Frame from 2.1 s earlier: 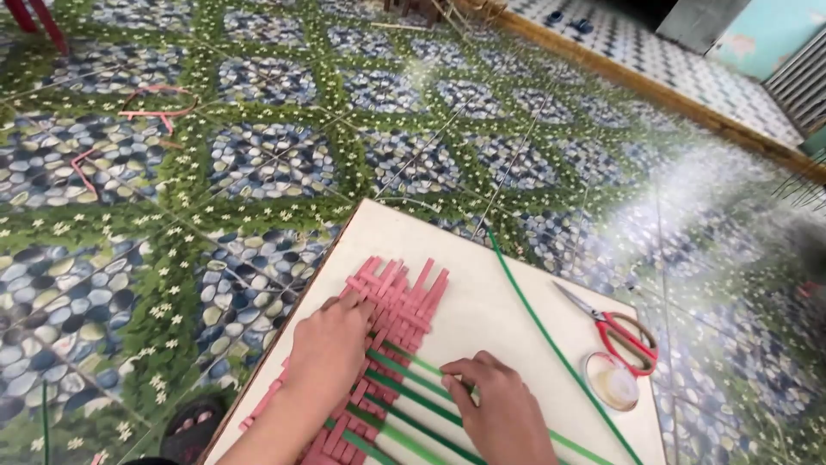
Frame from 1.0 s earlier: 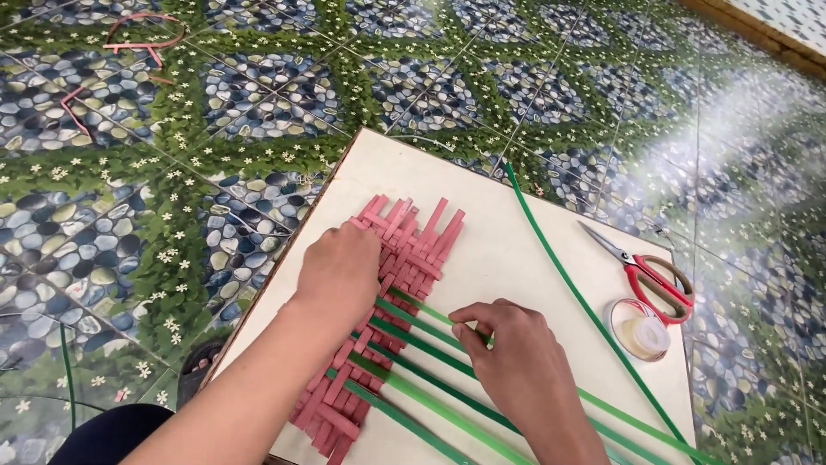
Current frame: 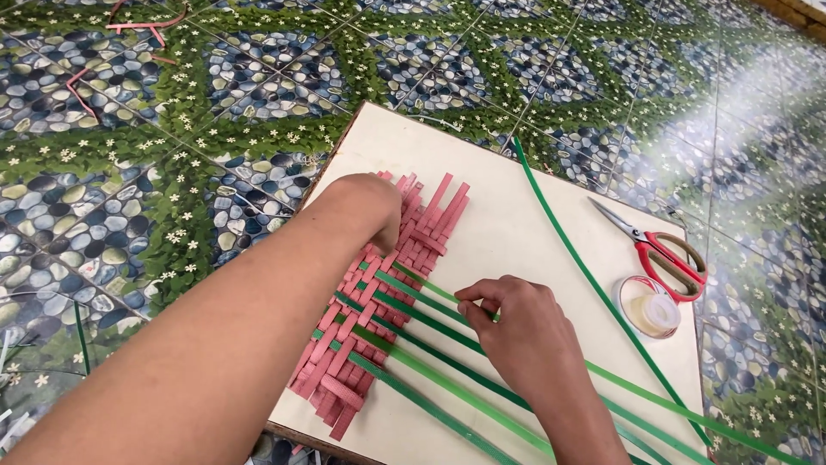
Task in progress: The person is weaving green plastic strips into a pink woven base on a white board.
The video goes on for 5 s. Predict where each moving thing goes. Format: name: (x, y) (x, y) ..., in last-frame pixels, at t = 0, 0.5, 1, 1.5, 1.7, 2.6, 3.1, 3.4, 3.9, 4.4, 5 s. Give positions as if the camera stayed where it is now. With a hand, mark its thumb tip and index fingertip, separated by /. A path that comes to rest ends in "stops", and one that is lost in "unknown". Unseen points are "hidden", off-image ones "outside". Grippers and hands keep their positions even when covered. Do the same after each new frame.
left hand: (380, 250)/(374, 232) (375, 252)/(370, 230) (378, 252)/(368, 232) (378, 244)/(381, 232) (375, 244)/(373, 236) (362, 232)/(382, 253) (358, 232)/(387, 261) (358, 244)/(382, 258) (374, 246)/(383, 261) (371, 250)/(387, 259) (369, 240)/(367, 203)
right hand: (470, 306)/(457, 305) (466, 305)/(457, 305) (467, 304)/(458, 304) (467, 300)/(457, 300) (466, 299)/(456, 298) (468, 301)/(456, 304) (467, 295)/(457, 296) (467, 292)/(458, 293) (467, 293)/(457, 292) (464, 288)/(453, 288) (461, 291)/(451, 296)

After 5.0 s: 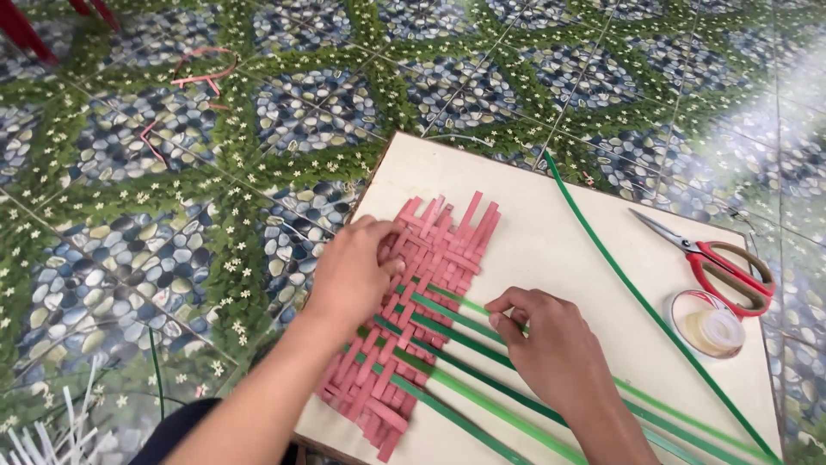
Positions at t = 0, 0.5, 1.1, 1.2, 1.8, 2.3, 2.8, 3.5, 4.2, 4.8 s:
light green plastic strip: (481, 309) (476, 289) (466, 285) (465, 285) (478, 295) (532, 319) (549, 340) stops
dark green plastic strip: (645, 305) (645, 305) (645, 305) (645, 305) (645, 305) (645, 305) (657, 316) (656, 280) (651, 360) (675, 340)
left hand: (406, 267)/(403, 232) (382, 269)/(400, 241) (375, 268)/(401, 241) (378, 266)/(401, 242) (377, 267)/(401, 239) (367, 273)/(398, 239) (388, 269)/(400, 236) (405, 279)/(420, 258) (414, 287)/(406, 255) (440, 259)/(448, 265)
right hand: (499, 315)/(490, 320) (499, 312)/(488, 316) (490, 305)/(480, 312) (488, 305)/(480, 310) (503, 315)/(488, 317) (547, 341)/(536, 331) (631, 299)/(626, 280) (651, 281)/(648, 270) (645, 346)/(697, 391) (675, 328)/(689, 350)

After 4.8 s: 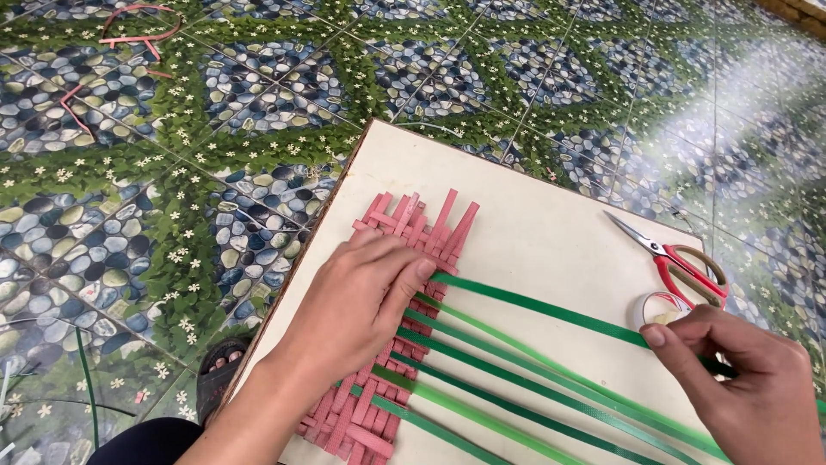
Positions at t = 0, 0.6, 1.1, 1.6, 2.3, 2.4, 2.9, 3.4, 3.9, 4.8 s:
dark green plastic strip: (639, 340) (591, 321) (575, 316) (566, 335) (583, 345) (577, 341) (569, 335) (564, 329) (580, 338) (650, 366)
left hand: (429, 268)/(434, 272) (415, 249)/(395, 265) (401, 229)/(394, 247) (391, 228)/(400, 223) (353, 283)/(402, 255) (353, 277)/(403, 256) (349, 285)/(403, 254) (384, 264)/(398, 268) (417, 278)/(395, 258) (405, 281)/(399, 227)
right hand: (653, 335)/(665, 357) (580, 309)/(618, 335) (545, 317)/(535, 270) (546, 338)/(519, 305) (541, 331)/(514, 313) (535, 330)/(509, 311) (534, 326)/(506, 311) (530, 323)/(504, 308) (538, 329)/(510, 312) (537, 322)/(511, 313)

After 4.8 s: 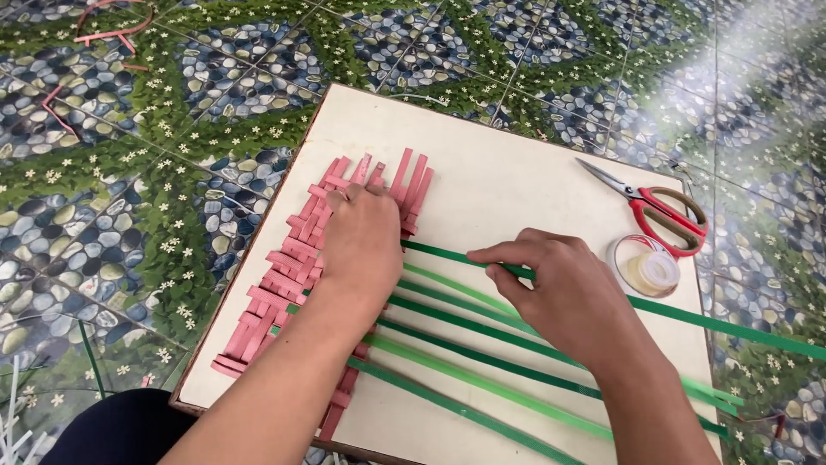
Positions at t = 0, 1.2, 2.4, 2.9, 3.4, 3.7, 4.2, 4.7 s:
dark green plastic strip: (581, 289) (543, 280) (531, 284) (523, 284) (525, 275) (520, 276) (511, 275) (490, 278)
left hand: (375, 245)/(365, 191) (378, 224)/(381, 239) (365, 239)/(381, 218) (334, 247)/(375, 217) (323, 246)/(362, 204) (331, 238)/(359, 214) (345, 231)/(360, 218) (359, 237)/(354, 235)
right hand: (494, 269)/(470, 263) (495, 276)/(472, 268) (486, 276)/(464, 268) (479, 277)/(460, 268) (478, 270)/(455, 257) (474, 269)/(449, 258) (470, 267)/(444, 259) (461, 268)/(431, 252)

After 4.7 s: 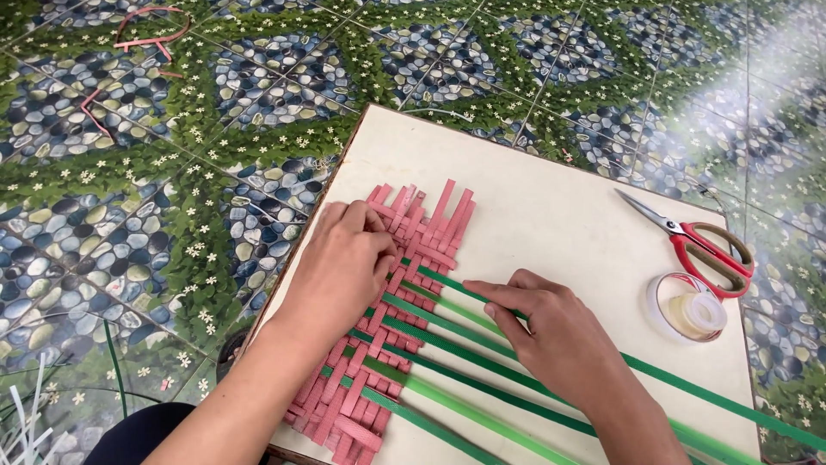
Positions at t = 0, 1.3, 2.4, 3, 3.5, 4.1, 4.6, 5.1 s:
dark green plastic strip: (527, 318) (526, 328) (530, 322) (531, 324) (533, 322) (515, 318) (517, 323) (507, 315)
left hand: (392, 266)/(386, 263) (396, 249)/(398, 242) (400, 261)/(401, 244) (393, 266)/(393, 243) (401, 268)/(401, 248) (406, 267)/(402, 252) (324, 285)/(376, 252) (327, 291)/(375, 243)
right hand: (497, 305)/(465, 286) (496, 317)/(472, 297) (498, 313)/(470, 292) (497, 312)/(470, 292) (492, 311)/(469, 296) (480, 307)/(456, 296) (480, 313)/(453, 287) (471, 307)/(443, 279)

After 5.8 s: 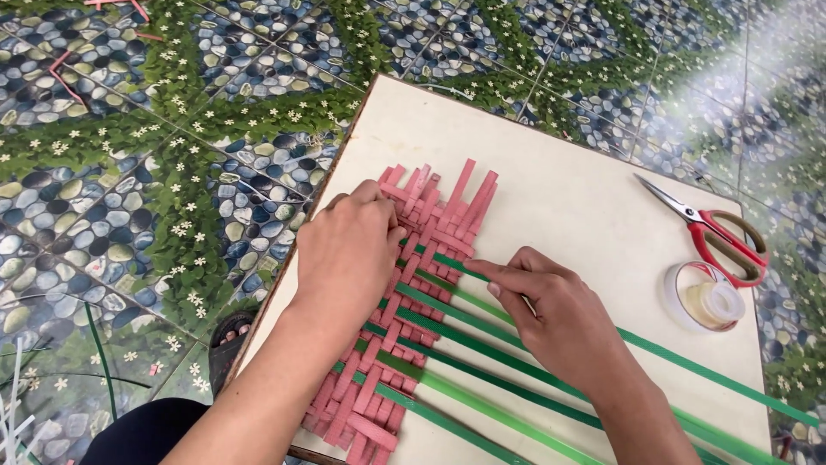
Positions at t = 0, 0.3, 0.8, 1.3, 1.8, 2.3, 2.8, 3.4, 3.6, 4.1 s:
dark green plastic strip: (529, 302) (532, 300) (525, 301) (531, 297) (533, 299) (624, 327) (624, 329) (608, 330) (608, 331) (599, 328)
left hand: (403, 236)/(384, 233) (400, 235)/(390, 232) (389, 240)/(385, 242) (387, 240)/(386, 237) (387, 238)/(387, 241) (385, 238)/(372, 208) (382, 239)/(383, 214) (394, 239)/(384, 215) (350, 240)/(381, 231) (363, 232)/(394, 219)

